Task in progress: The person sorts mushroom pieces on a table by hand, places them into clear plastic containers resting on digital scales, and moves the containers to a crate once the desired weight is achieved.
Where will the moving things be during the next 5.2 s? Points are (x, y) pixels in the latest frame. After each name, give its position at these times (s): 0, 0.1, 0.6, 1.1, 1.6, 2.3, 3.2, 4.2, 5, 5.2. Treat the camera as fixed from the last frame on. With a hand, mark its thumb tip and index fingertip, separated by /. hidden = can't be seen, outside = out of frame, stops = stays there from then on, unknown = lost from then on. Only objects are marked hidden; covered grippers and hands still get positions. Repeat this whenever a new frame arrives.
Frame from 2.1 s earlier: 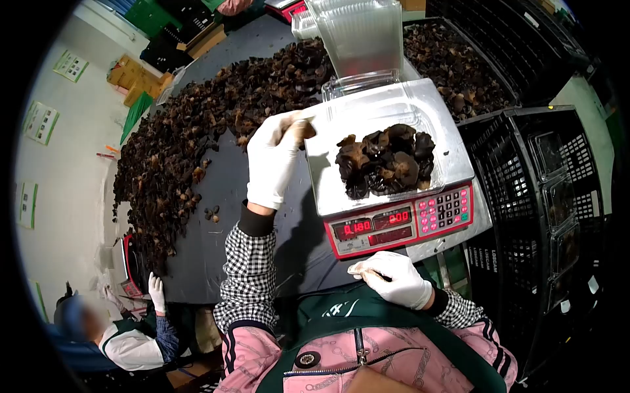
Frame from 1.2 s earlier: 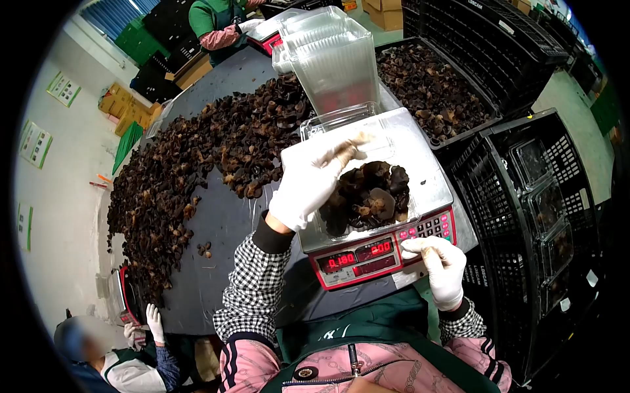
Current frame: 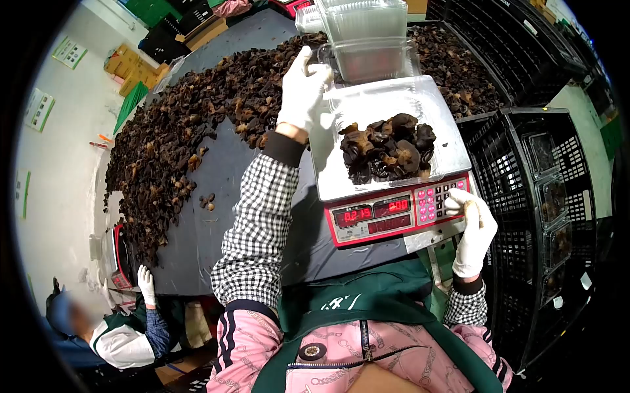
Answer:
clear plastic clamshell container: (387, 147) (388, 147) (389, 145) (385, 152) (538, 221) (554, 281) hidden hidden hidden hidden
clear plastic clamshell container: hidden hidden hidden hidden hidden hidden (364, 9) (409, 92) (381, 139) (366, 139)
left hand: (329, 69)/(313, 51) (323, 63)/(327, 57) (345, 182)/(335, 145) (343, 186)/(344, 169) (458, 293)/(465, 227) (252, 175)/(254, 152) (273, 110)/(270, 94) (289, 147)/(284, 99) (253, 162)/(244, 151) (247, 189)/(238, 169)
right hand: (468, 199)/(457, 189) (474, 189)/(460, 177) (445, 166)/(436, 166) (440, 183)/(432, 185) (572, 275)/(574, 252) (566, 276)/(574, 281) (366, 18)/(360, 14) (391, 127)/(389, 107) (381, 196)/(376, 152) (358, 216)/(357, 174)

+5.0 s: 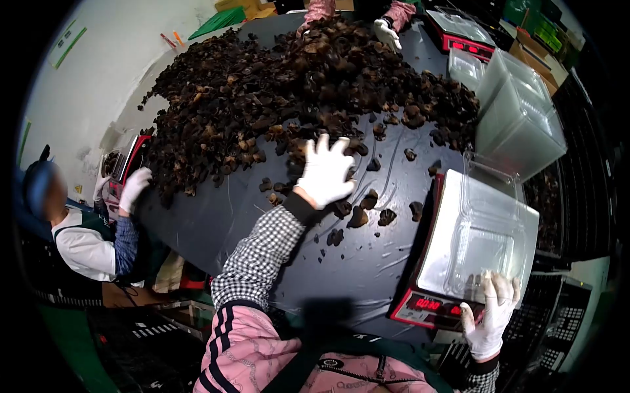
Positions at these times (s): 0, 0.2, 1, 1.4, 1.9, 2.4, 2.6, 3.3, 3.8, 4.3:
handful of brown mushroom pieces: hidden hidden (392, 185) (412, 205) (390, 202) (405, 153) (403, 150) (497, 269) (482, 268) (482, 268)
small bunch of mushroom pieces: hidden hidden hidden hidden hidden hidden hidden hidden (351, 191) (367, 214)
left hand: (353, 185)/(349, 166) (334, 212)/(335, 183) (386, 201)/(396, 196) (411, 213)/(422, 207) (407, 222)/(406, 192) (415, 163)/(418, 151) (413, 158)/(412, 152) (489, 285)/(504, 266) (343, 201)/(360, 195) (371, 232)/(381, 217)
right hand: (465, 307)/(488, 276) (451, 326)/(476, 296) (358, 315)/(357, 308) (361, 318)/(359, 312) (365, 319)/(364, 314) (371, 323)/(367, 316) (382, 325)/(379, 318) (378, 337)/(375, 328) (362, 322)/(355, 315) (374, 329)/(367, 321)

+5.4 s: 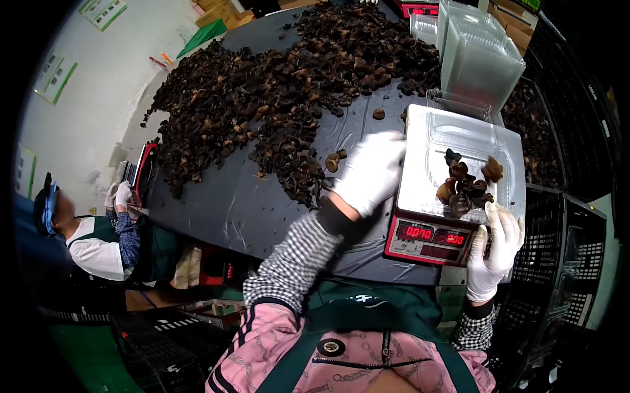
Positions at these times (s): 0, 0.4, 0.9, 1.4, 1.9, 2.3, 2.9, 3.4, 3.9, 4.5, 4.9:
double handful of dark mushroom pieces: hidden (336, 179) (312, 196) (324, 221) (328, 221) (326, 218) (325, 219) (340, 199) (478, 169) (475, 175) (471, 183)
left hand: (392, 164)/(406, 150) (327, 181)/(341, 171) (302, 203)/(296, 183) (318, 241)/(306, 211) (329, 238)/(320, 207) (326, 247)/(318, 201) (317, 228)/(319, 209) (345, 197)/(347, 178) (481, 180)/(481, 147) (460, 180)/(462, 172) (444, 174)/(451, 157)
right hand: (481, 229)/(488, 207) (352, 247)/(352, 217) (326, 214)/(323, 179) (339, 230)/(325, 202) (333, 247)/(323, 197) (337, 240)/(327, 195) (336, 220)/(325, 198) (358, 197)/(351, 176) (494, 173)/(492, 142) (502, 193)/(503, 158) (511, 202)/(511, 167)

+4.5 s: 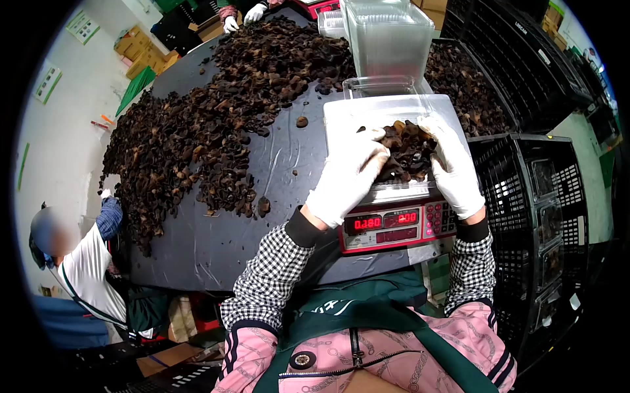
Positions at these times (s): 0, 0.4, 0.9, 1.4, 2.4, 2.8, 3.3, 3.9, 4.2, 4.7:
handful of dark mushroom pieces: hidden hidden (267, 209) (317, 260) (309, 255) (313, 263) (324, 260) (416, 152) (405, 155) (405, 155)
left hand: (384, 161)/(384, 153) (365, 161)/(367, 143) (271, 216)/(272, 203) (265, 198)/(254, 179) (260, 205)/(266, 189) (260, 162)/(270, 153) (299, 126)/(305, 118) (386, 150)/(413, 128) (307, 130)/(322, 113) (312, 132)/(317, 122)
right hand: (437, 158)/(424, 124) (450, 163)/(436, 130) (310, 239)/(296, 238) (308, 251)/(293, 246) (300, 239)/(287, 250) (299, 248)/(292, 262) (309, 253)/(302, 258) (427, 161)/(433, 128) (442, 162)/(447, 133) (405, 176)/(400, 152)

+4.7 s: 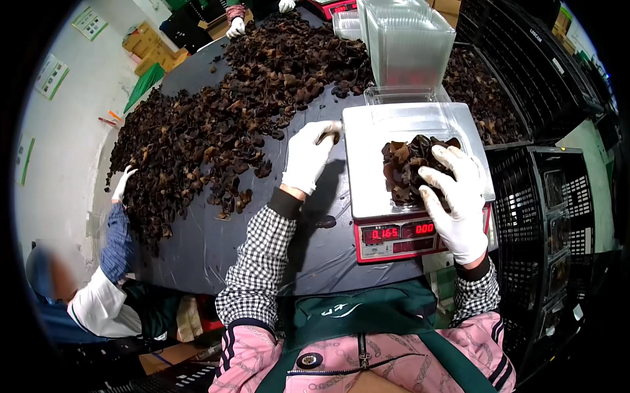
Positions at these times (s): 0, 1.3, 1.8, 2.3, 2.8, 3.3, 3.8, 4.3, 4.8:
small bunch of black mushroom pieces: hidden (298, 228) (285, 235) (299, 274) (332, 291) (434, 171) (436, 170) (436, 170) hidden
left hand: (331, 138)/(337, 128) (278, 307)/(285, 303) (273, 252)/(265, 230) (298, 278)/(292, 253) (309, 234)/(307, 221) (407, 195)/(417, 172) (377, 147)/(381, 133) (370, 96)/(354, 86) (455, 178)/(457, 161)
right hand: (429, 190)/(426, 167) (322, 258)/(308, 238) (316, 233)/(307, 217) (318, 247)/(294, 260) (320, 276)/(314, 290) (445, 174)/(449, 152) (474, 153)/(479, 128) (491, 186)/(494, 167) (482, 180)/(485, 163)

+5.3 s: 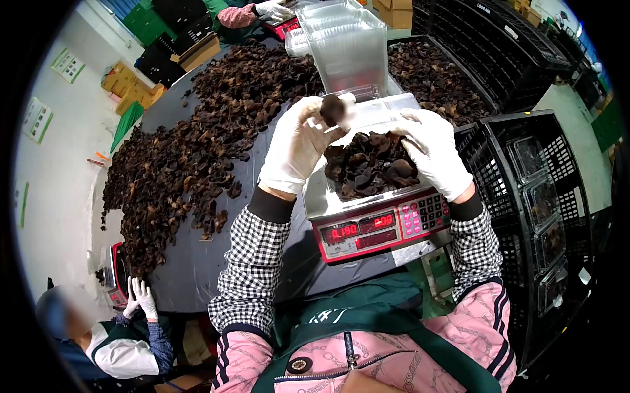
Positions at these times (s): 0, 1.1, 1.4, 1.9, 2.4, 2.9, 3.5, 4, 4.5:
clear plastic clamshell container: (372, 164) (372, 164) (372, 164) (373, 163) (373, 164) (369, 166) (464, 168) (528, 167) (521, 161)
round brown mushroom piece: (333, 110) (429, 176) (446, 170) (456, 199) (441, 206) (431, 206) (486, 266) hidden hidden
left hand: (314, 100)/(334, 100) (422, 158)/(423, 145) (422, 154)/(428, 107) (311, 84)/(305, 77) (329, 193)/(314, 157) (337, 200)/(331, 171) (413, 228)/(396, 171) (359, 179)/(358, 152) (262, 196)/(270, 183)
right hand: (406, 141)/(401, 128) (461, 148)/(429, 145) (456, 146)/(438, 141) (458, 179)/(453, 180) (435, 178)/(428, 184) (425, 180)/(420, 185) (497, 222)/(482, 232) (551, 175)/(545, 188) (535, 156)/(531, 170)

